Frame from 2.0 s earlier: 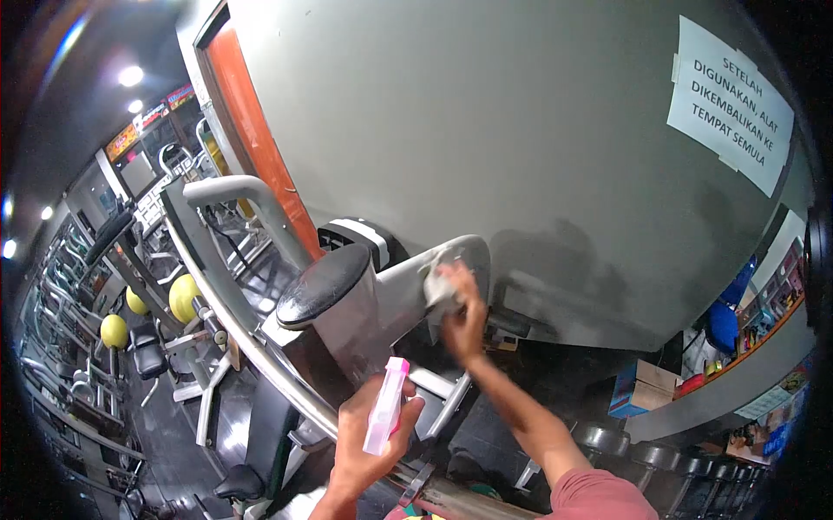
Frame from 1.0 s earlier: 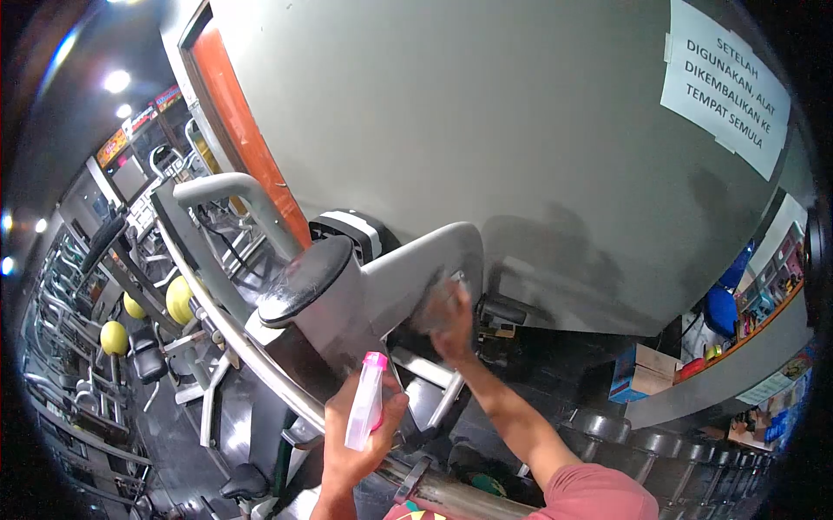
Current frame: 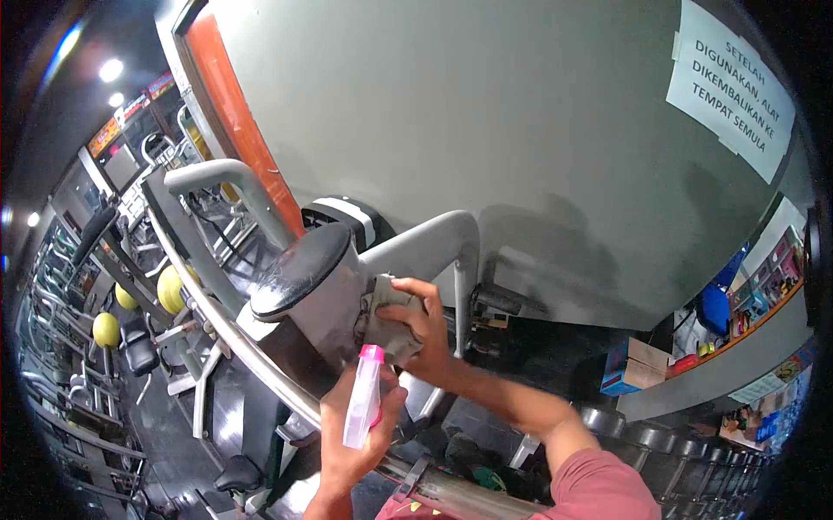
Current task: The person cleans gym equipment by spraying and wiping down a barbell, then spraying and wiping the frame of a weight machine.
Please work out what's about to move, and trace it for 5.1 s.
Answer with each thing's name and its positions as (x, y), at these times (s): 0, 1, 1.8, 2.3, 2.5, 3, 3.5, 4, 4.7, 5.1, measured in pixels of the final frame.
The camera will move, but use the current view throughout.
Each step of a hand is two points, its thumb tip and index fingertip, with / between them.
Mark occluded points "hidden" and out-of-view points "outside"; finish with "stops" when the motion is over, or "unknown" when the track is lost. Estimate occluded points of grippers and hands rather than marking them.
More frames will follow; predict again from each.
clear spray bottle with pink nozzle: (363, 399) (377, 409) (367, 415) stops
light gray cleaning cloth: (392, 320) (398, 250) (468, 298) (442, 280) (460, 237) (481, 269) (452, 215) (456, 212) (465, 273) (407, 251)
left hand: (399, 391)/(386, 382) (411, 404)/(399, 389) (406, 405)/(390, 393) (410, 405)/(391, 392) stops
right hand: (374, 349)/(381, 308) (411, 263)/(394, 266) (464, 289)/(466, 291) (438, 292)/(448, 273) (455, 250)/(463, 229) (475, 258)/(477, 257) (454, 235)/(457, 214) (460, 230)/(462, 202) (471, 270)/(467, 264) (402, 280)/(401, 247)

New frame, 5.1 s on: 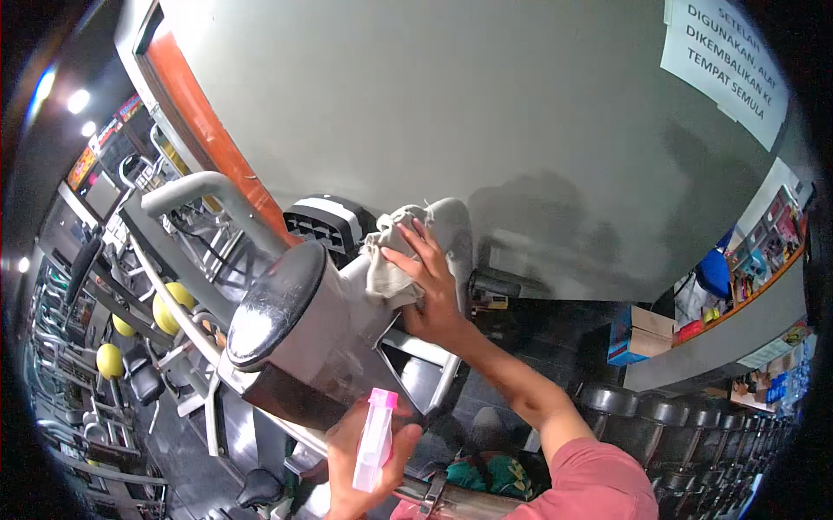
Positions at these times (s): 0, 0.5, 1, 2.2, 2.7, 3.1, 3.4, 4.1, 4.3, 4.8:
clear spray bottle with pink nozzle: (375, 442) (377, 442) (376, 443) (380, 439) (379, 439) (379, 442) (381, 442) outside outside outside
light gray cleaning cloth: (394, 256) (462, 288) (457, 263) (369, 294) (419, 207) (443, 210) (418, 229) (455, 304) outside outside
left hand: (421, 428)/(400, 417) (413, 429)/(396, 416) (415, 428)/(394, 415) (417, 427)/(403, 413) (412, 428)/(397, 413) (414, 427)/(397, 411) (416, 430)/(401, 413) outside outside (360, 518)/(359, 517)
right hand: (392, 288)/(387, 253) (467, 274)/(463, 276) (462, 254)/(454, 251) (392, 331)/(362, 299) (438, 252)/(415, 217) (455, 232)/(450, 205) (418, 286)/(401, 259) (514, 297)/(514, 270) outside outside

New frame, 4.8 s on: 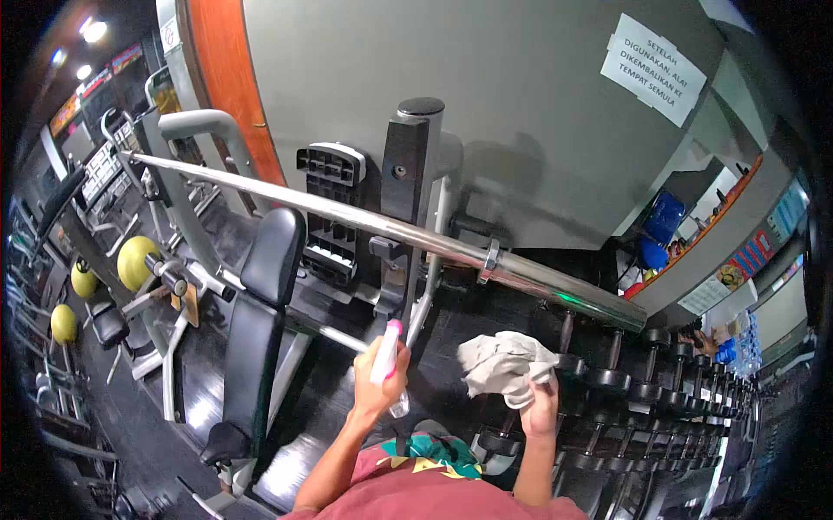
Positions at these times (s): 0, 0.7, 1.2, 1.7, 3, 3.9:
clear spray bottle with pink nozzle: (389, 367) (411, 326) (399, 363) (413, 387) (403, 396) (407, 394)
light gray cleaning cloth: (506, 364) (471, 298) (417, 292) (431, 212) (436, 219) (410, 301)
left hand: (405, 351)/(401, 355) (420, 307)/(415, 308) (415, 352)/(405, 338) (430, 391)/(430, 382) (423, 396)/(417, 392) (424, 390)/(417, 383)
right hand: (529, 381)/(532, 359) (485, 299)/(481, 286) (405, 320)/(410, 294) (414, 250)/(418, 228) (431, 223)/(433, 213) (403, 322)/(404, 297)

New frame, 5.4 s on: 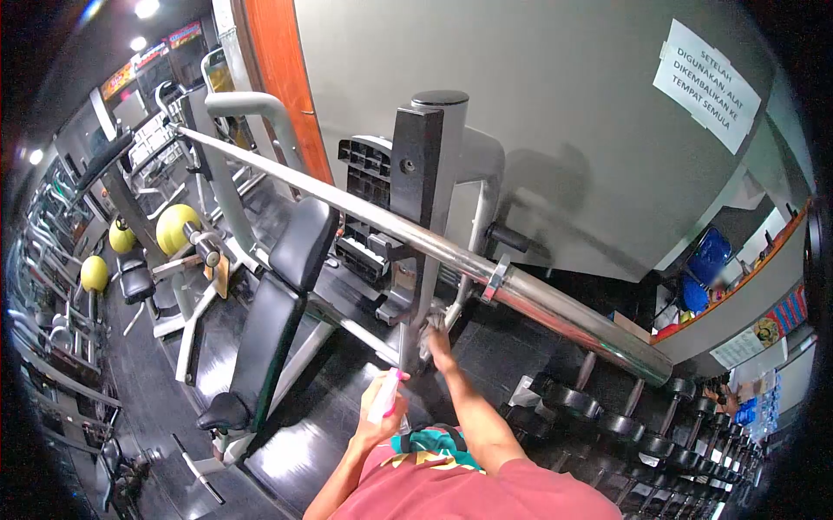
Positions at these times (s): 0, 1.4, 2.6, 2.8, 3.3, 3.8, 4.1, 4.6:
clear spray bottle with pink nozzle: (388, 400) (387, 403) (393, 409) (396, 407) (384, 410) (379, 405) (365, 408) (340, 417)
light gray cleaning cloth: (432, 325) (442, 308) (449, 275) (440, 324) (436, 256) (428, 330) (424, 318) (412, 396)
left hand: (405, 398)/(402, 389) (401, 405)/(401, 392) (406, 411)/(408, 403) (410, 409)/(412, 400) (397, 410)/(399, 399) (393, 406)/(393, 394) (376, 405)/(378, 393) (351, 415)/(354, 397)
right hand: (429, 323)/(428, 316) (443, 310)/(446, 297) (440, 276)/(447, 264) (431, 324)/(434, 320) (427, 268)/(427, 257) (430, 323)/(430, 315) (412, 330)/(424, 313) (424, 396)/(420, 391)

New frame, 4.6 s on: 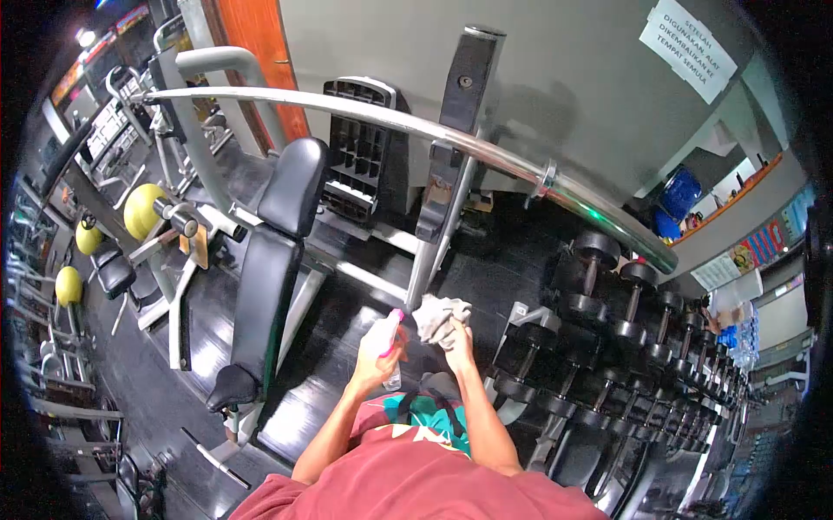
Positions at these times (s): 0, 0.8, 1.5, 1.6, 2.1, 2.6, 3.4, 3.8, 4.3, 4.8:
clear spray bottle with pink nozzle: (389, 346) (404, 347) (443, 323) (444, 319) (453, 304) (435, 356) (411, 360) (409, 358) (391, 358) (393, 354)
light gray cleaning cloth: (440, 318) (510, 360) (548, 338) (549, 335) (504, 252) (426, 280) (438, 261) (471, 125) (430, 282) (430, 271)
left hand: (400, 342)/(402, 320) (418, 334)/(414, 325) (448, 310)/(446, 304) (450, 305)/(447, 299) (463, 291)/(460, 288) (446, 348)/(445, 345) (422, 349)/(421, 347) (421, 348)/(418, 347) (405, 347)/(398, 343) (406, 344)/(401, 343)
right hand: (452, 316)/(447, 313) (523, 366)/(530, 351) (557, 342)/(557, 327) (559, 336)/(558, 322) (511, 251)/(507, 240) (421, 281)/(426, 266) (430, 252)/(427, 249) (474, 140)/(462, 132) (439, 262)/(429, 268) (408, 288)/(416, 270)

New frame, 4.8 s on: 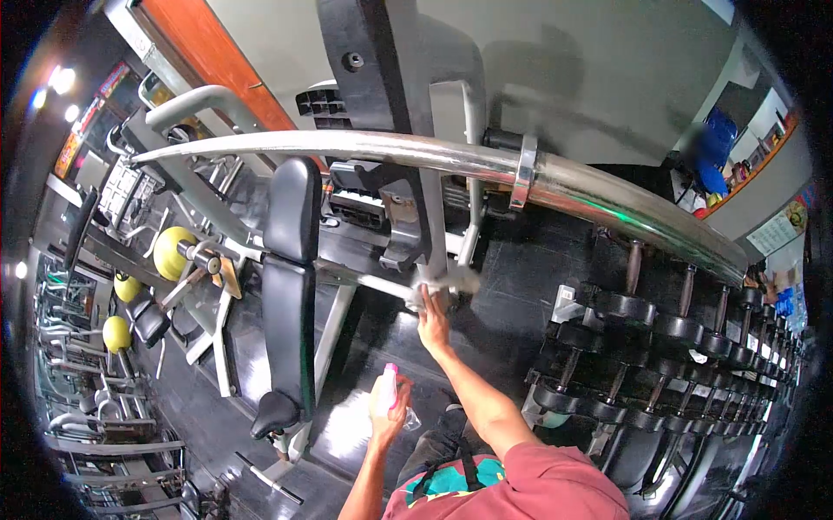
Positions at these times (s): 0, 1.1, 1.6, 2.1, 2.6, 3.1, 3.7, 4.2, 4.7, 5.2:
clear spray bottle with pink nozzle: (393, 395) (383, 403) (387, 404) (409, 411) (407, 421) (405, 417) (404, 411) (403, 412) (391, 430) (419, 487)
light gray cleaning cloth: (440, 285) (462, 256) (456, 252) (458, 225) (431, 302) (438, 295) (456, 165) (435, 304) (435, 310) (522, 461)
left hand: (406, 383)/(402, 381) (393, 394)/(392, 387) (398, 395)/(395, 390) (418, 402)/(414, 397) (417, 413)/(413, 407) (414, 409)/(410, 405) (416, 402)/(412, 399) (414, 404)/(409, 399) (400, 424)/(394, 415) (430, 494)/(433, 476)
right hand: (418, 308)/(424, 286) (454, 252)/(458, 239) (444, 253)/(453, 245) (446, 243)/(455, 229) (428, 308)/(437, 293) (435, 310)/(432, 291) (458, 166)/(458, 155) (442, 290)/(442, 289) (458, 331)/(461, 313) (529, 461)/(532, 450)

